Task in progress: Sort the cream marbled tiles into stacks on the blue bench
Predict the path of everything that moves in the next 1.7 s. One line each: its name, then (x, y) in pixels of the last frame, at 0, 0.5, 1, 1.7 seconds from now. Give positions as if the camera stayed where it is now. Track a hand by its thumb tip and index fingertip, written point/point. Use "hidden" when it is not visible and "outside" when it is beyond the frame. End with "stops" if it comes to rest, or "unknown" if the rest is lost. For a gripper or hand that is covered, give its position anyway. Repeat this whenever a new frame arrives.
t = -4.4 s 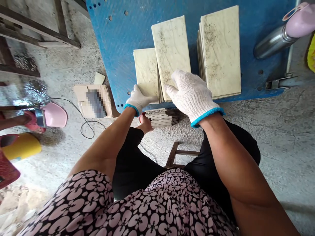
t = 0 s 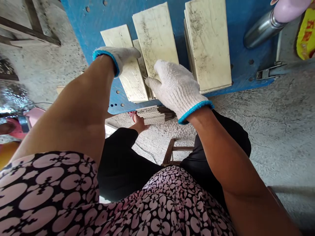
right hand: (148, 79)/(154, 77) (154, 82)/(158, 82) (151, 84)/(158, 84) (149, 83)/(155, 85)

